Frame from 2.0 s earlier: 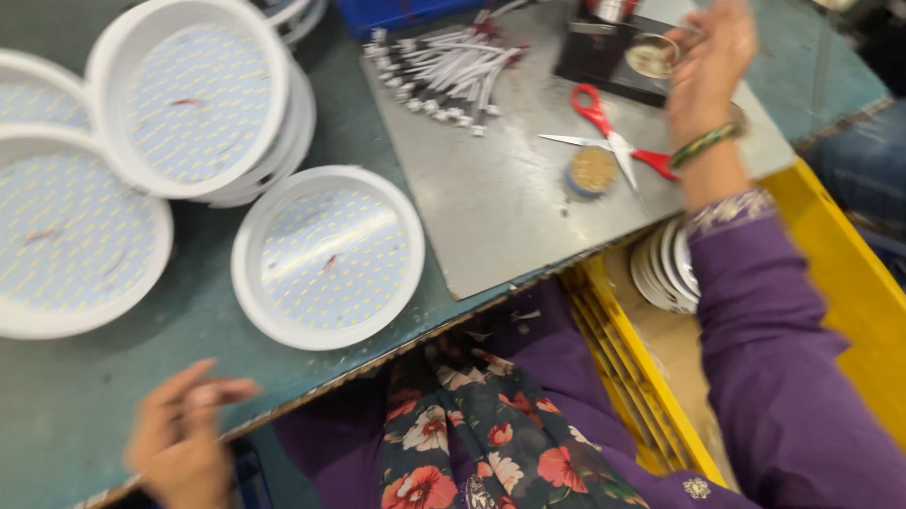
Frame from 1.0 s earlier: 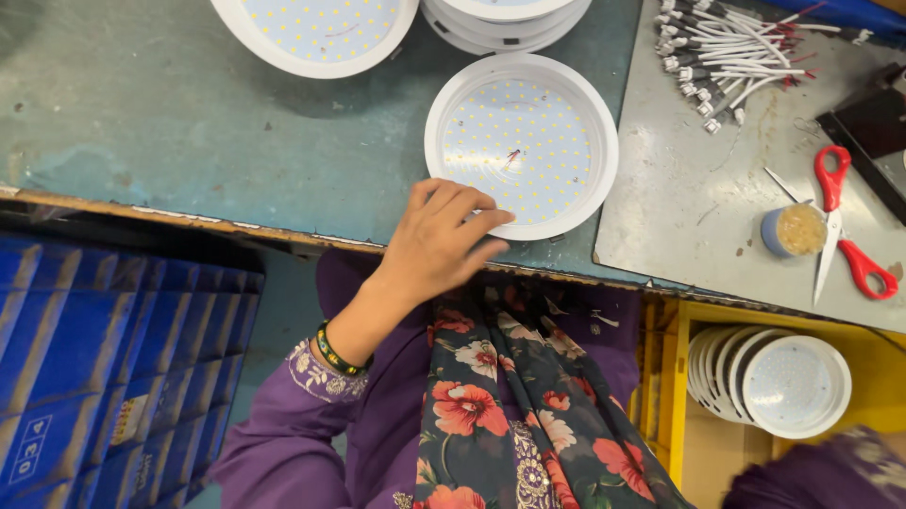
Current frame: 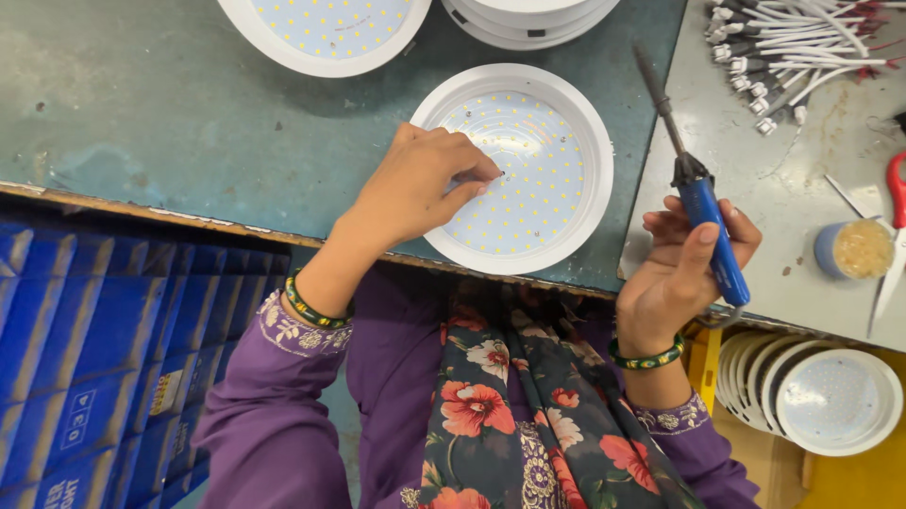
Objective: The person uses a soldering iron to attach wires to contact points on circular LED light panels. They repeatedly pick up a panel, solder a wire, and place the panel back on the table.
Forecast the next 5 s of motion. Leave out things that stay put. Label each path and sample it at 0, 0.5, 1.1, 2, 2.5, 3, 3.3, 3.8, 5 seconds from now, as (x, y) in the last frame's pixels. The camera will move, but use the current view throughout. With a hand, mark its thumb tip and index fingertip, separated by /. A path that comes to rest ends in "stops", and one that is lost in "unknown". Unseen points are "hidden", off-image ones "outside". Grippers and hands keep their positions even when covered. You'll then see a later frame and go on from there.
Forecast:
blue-handled soldering iron: (694, 181) (672, 202) (668, 201) (722, 260) (777, 288) (758, 352) (691, 346) (666, 336) (660, 333)
round white LED panel: (510, 168) (507, 178) (505, 177) (509, 186) (528, 217) (548, 233) stops
left hand: (486, 189)/(490, 178) (492, 199)/(496, 180) (500, 173)/(488, 163) (503, 196)/(507, 184) (527, 230)/(533, 219) (534, 252)/(537, 244) (538, 257)/(541, 247) stops
right hand: (719, 226)/(732, 204) (709, 235)/(719, 217) (703, 237)/(710, 218) (801, 308)/(783, 274) (859, 338)/(808, 299) (846, 411)/(801, 381) (757, 403)/(774, 379) (715, 383)/(747, 360) (710, 382)/(741, 358)

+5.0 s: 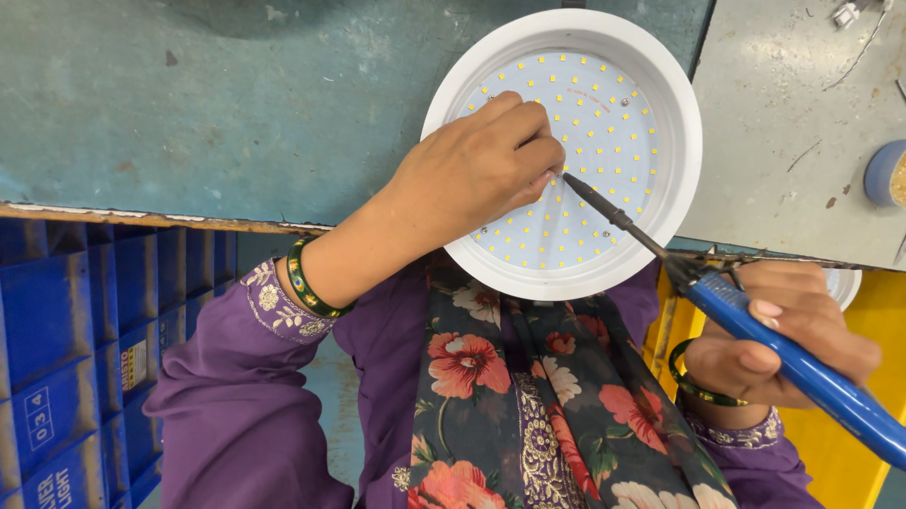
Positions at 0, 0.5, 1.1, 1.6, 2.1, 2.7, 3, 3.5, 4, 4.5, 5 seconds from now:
blue-handled soldering iron: (697, 280) (693, 277) (743, 287) (825, 284) (853, 286) (871, 288) (843, 270) (829, 264) (806, 204) (712, 145) (694, 157)
round white LED panel: (562, 156) (563, 155) (560, 155) (551, 148) (572, 198) (493, 49) (487, 53) (479, 50) (488, 65) (498, 104) (504, 106)
left hand: (543, 184)/(547, 167) (548, 179)/(549, 164) (542, 178)/(543, 165) (559, 318)/(602, 238) (434, 261)/(453, 249) (481, 88)/(500, 47) (470, 106)/(484, 78) (480, 53)/(463, 43) (475, 86)/(474, 72) (479, 129)/(475, 119) (485, 129)/(479, 120)
right hand: (760, 350)/(797, 312) (755, 349)/(791, 311) (825, 364)/(842, 328) outside/(869, 334) outside/(893, 318) outside outside outside outside (847, 201)/(842, 137) (823, 205)/(819, 148)

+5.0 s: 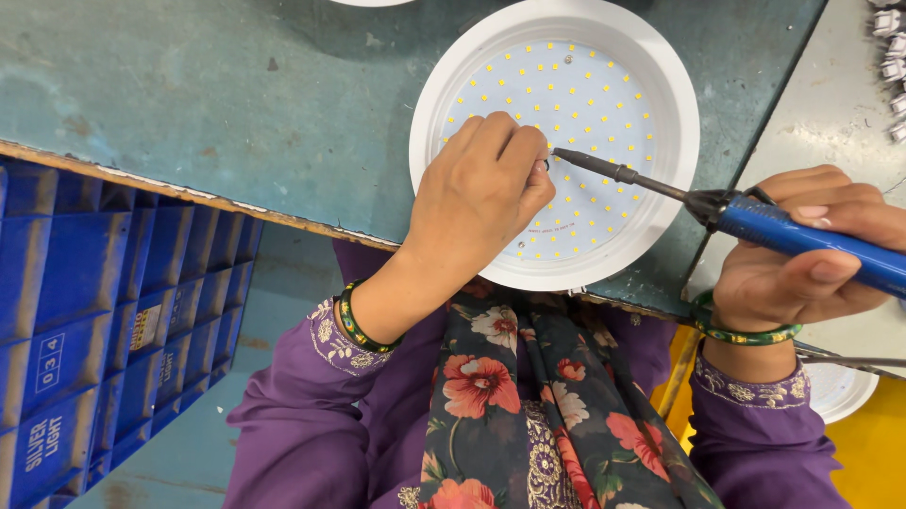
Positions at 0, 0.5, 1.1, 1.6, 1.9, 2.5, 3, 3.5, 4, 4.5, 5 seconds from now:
blue-handled soldering iron: (719, 211) (713, 214) (715, 216) (703, 213) (693, 217) (717, 207) (727, 177) (715, 189) (706, 203) (692, 212) (709, 213)
right hand: (834, 264)/(829, 216) (824, 269)/(823, 219) (831, 277)/(822, 221) (811, 267)/(808, 216) (786, 280)/(795, 222) (844, 261)/(822, 213) (865, 212)/(819, 173) (836, 237)/(822, 187) (823, 255)/(814, 203) (781, 280)/(797, 217) (813, 274)/(806, 220)

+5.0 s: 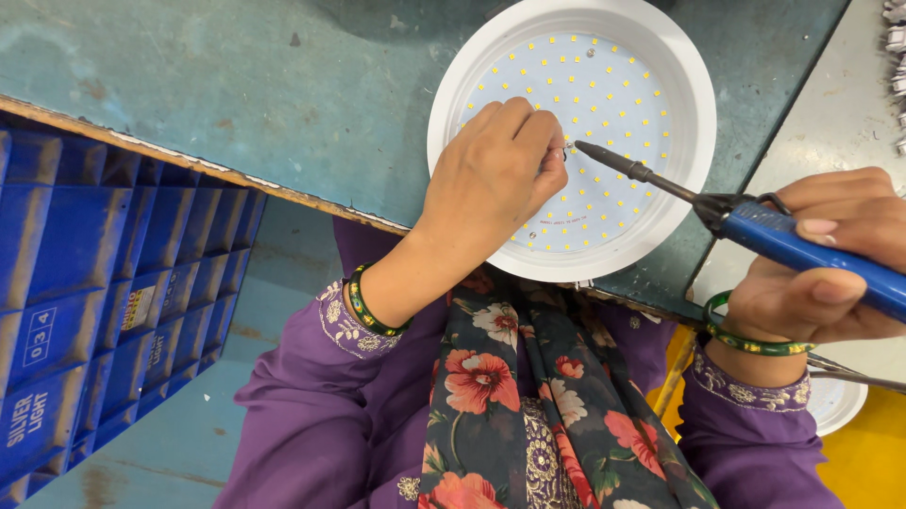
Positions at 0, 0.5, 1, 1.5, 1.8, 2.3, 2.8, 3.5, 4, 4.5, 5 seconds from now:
blue-handled soldering iron: (728, 218) (715, 204) (692, 222) (846, 179) (879, 123) (896, 107) outside outside outside outside outside
round white LED panel: (571, 139) (567, 146) (553, 158) (542, 166) (480, 228) (132, 98) hidden hidden hidden hidden hidden
round white LED panel: hidden hidden hidden hidden outside outside outside (467, 82) (469, 112) (531, 147) (531, 147)
left hand: (552, 153)/(546, 149) (552, 154)/(544, 147) (549, 152)/(539, 148) (546, 153)/(539, 148) (517, 278)/(535, 203) (226, 199)/(235, 184) outside (395, 200)/(420, 187) (387, 128)/(364, 69) (612, 99)/(668, 50) outside
right hand: (832, 280)/(821, 230) (818, 258)/(823, 209) (765, 290)/(803, 231) outside/(880, 207) outside outside outside outside outside outside outside

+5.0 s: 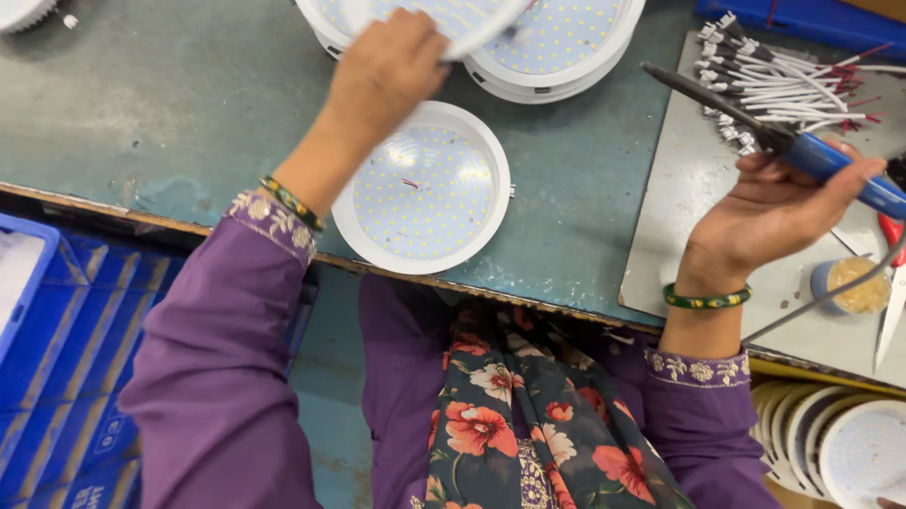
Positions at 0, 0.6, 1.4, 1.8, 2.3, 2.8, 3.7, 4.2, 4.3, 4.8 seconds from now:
blue-handled soldering iron: (786, 146) (783, 136) (781, 277) (744, 272) (726, 264) (685, 207) (723, 242) (672, 296) (663, 292) (652, 289)
round white LED panel: (420, 187) (420, 187) (511, 193) (512, 197) (524, 198) (521, 198) (514, 212) stops
round white LED panel: (439, 7) (363, 15) hidden hidden hidden hidden hidden hidden hidden hidden
left hand: (435, 76)/(432, 57) (376, 102)/(361, 62) (486, 198)/(481, 173) (513, 218)/(506, 212) (512, 211)/(508, 203) (520, 212)/(517, 204) (514, 235)/(518, 225) (519, 242)/(519, 233) (521, 244)/(520, 236) (521, 245)/(525, 238)
right hand: (867, 183)/(813, 158) (863, 171)/(798, 159) (865, 316)/(804, 299) (850, 302)/(800, 286) (829, 295)/(788, 275) (732, 243)/(688, 230) (789, 282)/(765, 251) (748, 328)/(747, 305) (739, 326)/(739, 303) (717, 317)/(716, 296)

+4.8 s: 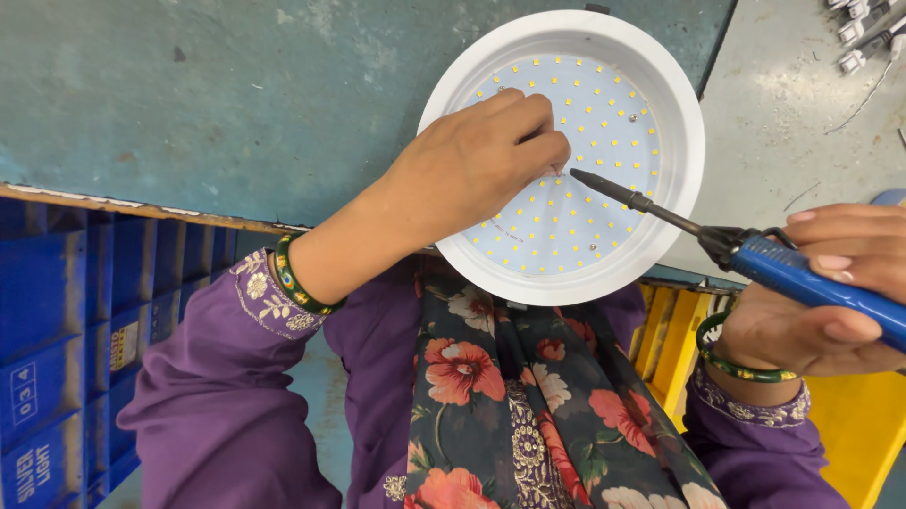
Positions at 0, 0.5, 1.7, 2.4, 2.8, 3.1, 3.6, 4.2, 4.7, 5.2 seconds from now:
blue-handled soldering iron: (733, 250) (719, 250) (712, 251) (733, 266) (822, 254) (863, 257) outside (898, 224) (754, 141) outside
round white LED panel: (561, 157) (561, 158) (559, 159) (559, 160) (557, 152) (547, 134) (550, 125) (540, 116) (543, 119) (572, 129)
left hand: (540, 167)/(548, 158) (546, 168)/(548, 158) (534, 166)/(545, 156) (531, 165)/(542, 155) (552, 161)/(545, 130) (533, 27)/outside (480, 238)/(481, 195) (520, 119)/(517, 104) (530, 113)/(516, 98) (559, 132)/(561, 118)
right hand: (849, 326)/(829, 268) (833, 326)/(815, 264) (822, 325)/(803, 264) (851, 363)/(831, 301) outside/(859, 275) outside/(876, 300) outside outside (841, 196)/(780, 157) outside/(896, 180)

